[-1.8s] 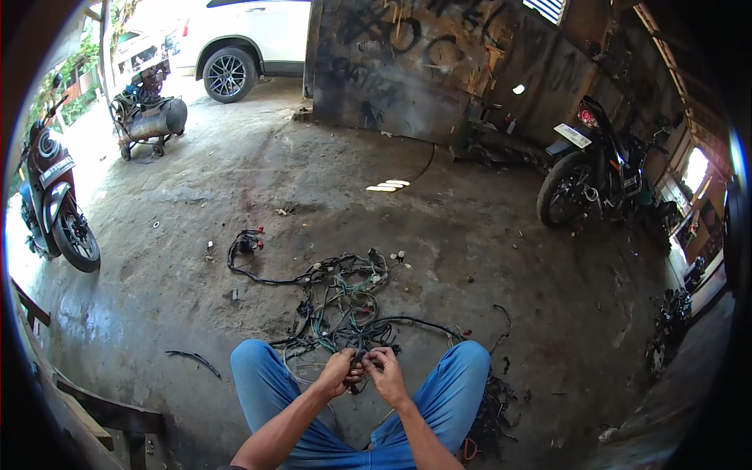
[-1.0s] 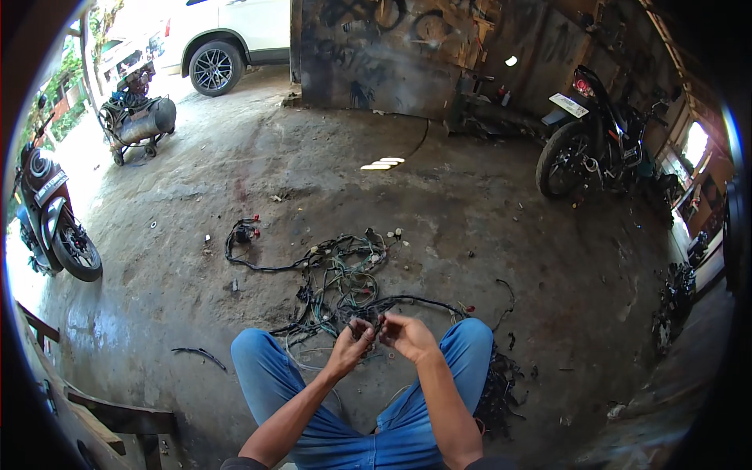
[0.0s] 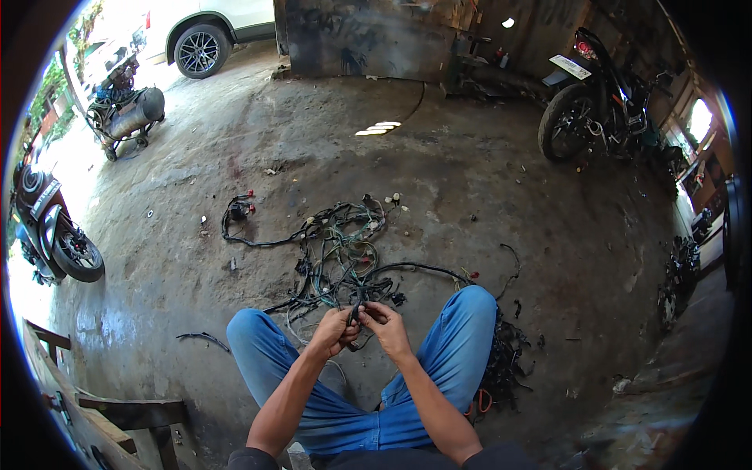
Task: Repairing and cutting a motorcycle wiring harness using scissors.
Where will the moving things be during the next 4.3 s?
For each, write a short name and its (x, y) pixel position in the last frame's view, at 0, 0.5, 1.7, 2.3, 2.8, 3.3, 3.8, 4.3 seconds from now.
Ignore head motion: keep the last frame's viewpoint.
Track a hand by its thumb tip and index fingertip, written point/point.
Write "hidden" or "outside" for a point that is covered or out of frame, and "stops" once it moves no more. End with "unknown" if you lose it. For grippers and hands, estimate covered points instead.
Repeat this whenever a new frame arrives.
tangled motorcycle wiring harness: (343, 261) (340, 259) (341, 261) (333, 263) (337, 255) (341, 252) (334, 247) (344, 256)
orange-handled scissors: (482, 399) (482, 399) (482, 399) (482, 399) (482, 399) (480, 398) (478, 396) (519, 390)
left hand: (358, 304)/(356, 314) (362, 292)/(365, 297) (356, 293)/(364, 311) (357, 292)/(376, 302) (347, 299)/(360, 289) (351, 303)/(351, 281) (362, 303)/(360, 278) (351, 284)/(356, 258)
right hand: (361, 315)/(362, 302) (386, 285)/(387, 280) (377, 300)/(381, 297) (387, 242)/(386, 241) (536, 300)/(544, 285) (473, 401)/(484, 396) (477, 399)/(492, 400) (532, 375)/(513, 381)

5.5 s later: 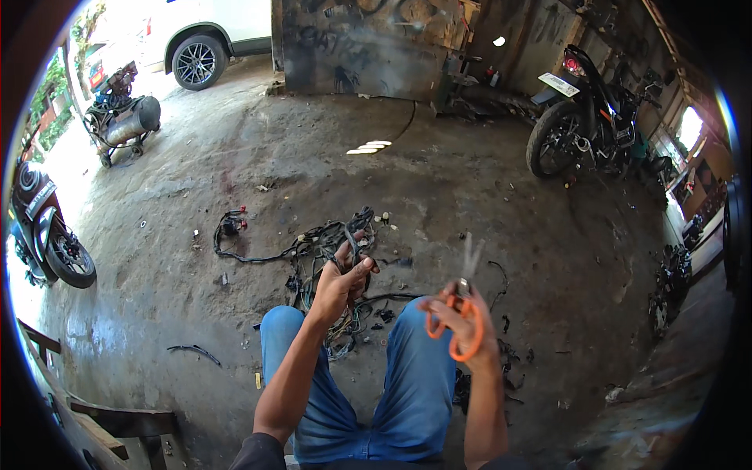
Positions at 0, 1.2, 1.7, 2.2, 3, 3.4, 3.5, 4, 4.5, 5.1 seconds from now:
tangled motorcycle wiring harness: (334, 264) (334, 267) (346, 276) stops
orange-handled scissors: (462, 301) (498, 392) (390, 383) (391, 381) (386, 373) (386, 377) (388, 374) (392, 371) (391, 379) (397, 382)
left hand: (367, 261)/(360, 236) (346, 272)/(360, 261) (354, 290)/(376, 279) (354, 294)/(373, 288) (347, 298)/(368, 301) (342, 299)/(365, 306) (345, 299)/(369, 307) (357, 303)/(373, 312) (363, 313)/(373, 315) (364, 318)/(378, 313)
right hand: (437, 300)/(444, 300) (497, 384)/(506, 381) (384, 384)/(372, 383) (386, 383)/(371, 385) (381, 374)/(366, 366) (367, 386)/(379, 367) (365, 384)/(384, 362) (380, 375)/(380, 376) (383, 386)/(380, 384) (411, 376)/(384, 391)

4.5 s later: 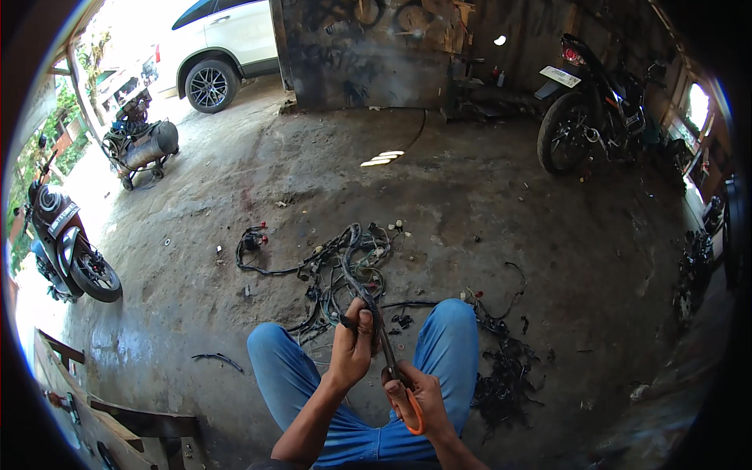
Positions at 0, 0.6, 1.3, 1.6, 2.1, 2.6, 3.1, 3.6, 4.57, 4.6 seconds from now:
orange-handled scissors: (396, 378) (399, 380) (394, 383) (405, 377) (453, 352) (389, 379) (397, 382) (392, 375) (400, 381) (401, 381)
left hand: (365, 314)/(377, 316) (367, 319)/(383, 315) (369, 326)/(384, 324) (396, 353)/(400, 351) (322, 292)/(350, 299) (336, 305)/(359, 298) (357, 322)/(375, 303) (370, 327)/(375, 303) (382, 342)/(385, 312) (383, 343)/(388, 314)
right hand: (384, 384)/(386, 383) (410, 374)/(387, 389) (399, 378)/(380, 391) (439, 360)/(408, 374) (481, 352)/(433, 345) (382, 380)/(364, 381) (394, 378)/(373, 386) (395, 365)/(374, 380) (399, 375)/(385, 395) (401, 377)/(386, 396)

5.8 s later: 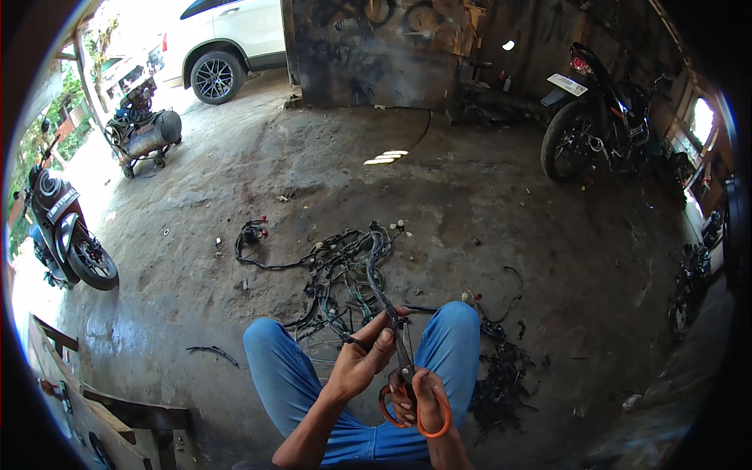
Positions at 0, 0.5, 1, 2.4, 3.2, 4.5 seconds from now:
orange-handled scissors: (409, 381) (462, 355) (401, 387) (418, 395) (412, 377) (411, 385)
left hand: (393, 333)/(403, 311) (363, 318)/(374, 291) (368, 328)/(379, 302) (392, 340)/(396, 311) (391, 338)/(395, 316) (392, 355)/(401, 324)
right hand: (425, 369)/(392, 393) (483, 362)/(440, 355) (401, 388)/(376, 393) (424, 393)/(394, 403) (418, 370)/(396, 386) (421, 380)/(399, 397)

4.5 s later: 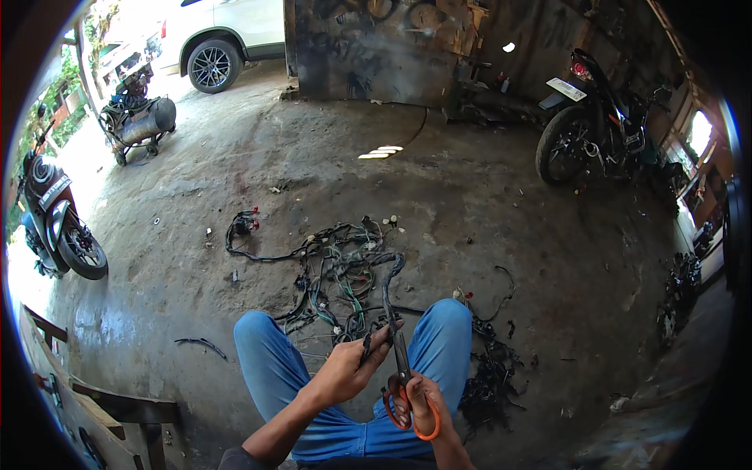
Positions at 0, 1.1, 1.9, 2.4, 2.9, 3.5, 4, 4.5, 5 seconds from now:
tangled motorcycle wiring harness: (347, 276) (350, 273) (350, 275) (349, 275) (346, 275) (339, 275) (339, 272) (325, 275) (328, 275)
orange-handled scissors: (405, 382) (413, 387) (409, 386) (398, 380) (465, 348) (473, 376) (464, 403) stops
left hand: (387, 352)/(397, 320) (385, 359)/(399, 339) (398, 347)/(390, 352) (387, 350)/(386, 347) (376, 344)/(387, 328) (355, 314)/(362, 291) (361, 315)/(377, 302) (351, 313)/(361, 293) (356, 317)/(364, 297)
right hand: (416, 377)/(393, 394) (434, 373)/(398, 400) (433, 373)/(392, 397) (423, 364)/(383, 389) (490, 340)/(450, 352) (477, 363)/(481, 361) (491, 345)/(496, 337) (495, 317)/(497, 314) (524, 331)/(532, 333)

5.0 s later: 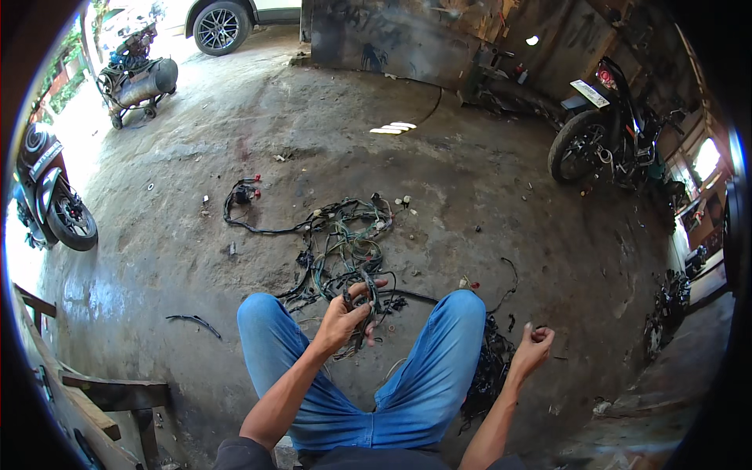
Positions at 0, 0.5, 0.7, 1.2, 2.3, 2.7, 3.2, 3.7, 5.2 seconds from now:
tangled motorcycle wiring harness: (344, 258) (343, 261) (345, 260) (346, 260) (363, 266) (368, 270) (372, 272) (366, 268) (357, 253)
orange-handled scissors: (466, 396) (466, 396) (466, 396) (466, 396) (466, 396) (466, 396) (466, 396) (466, 396) (522, 350)
left hand: (372, 306)/(381, 284) (359, 295)/(364, 275) (362, 296)/(366, 279) (366, 291)/(369, 274) (358, 242)/(383, 250) (344, 232)/(363, 238) (338, 237)/(354, 241) (335, 232)/(354, 241) (377, 278)/(385, 285)
right hand: (530, 328)/(538, 332) (382, 313)/(389, 288) (362, 306)/(369, 288) (385, 249)/(380, 252) (402, 246)/(391, 255) (410, 281)/(412, 285) (407, 300)/(414, 302) (478, 366)/(484, 361) (531, 362)/(516, 345)

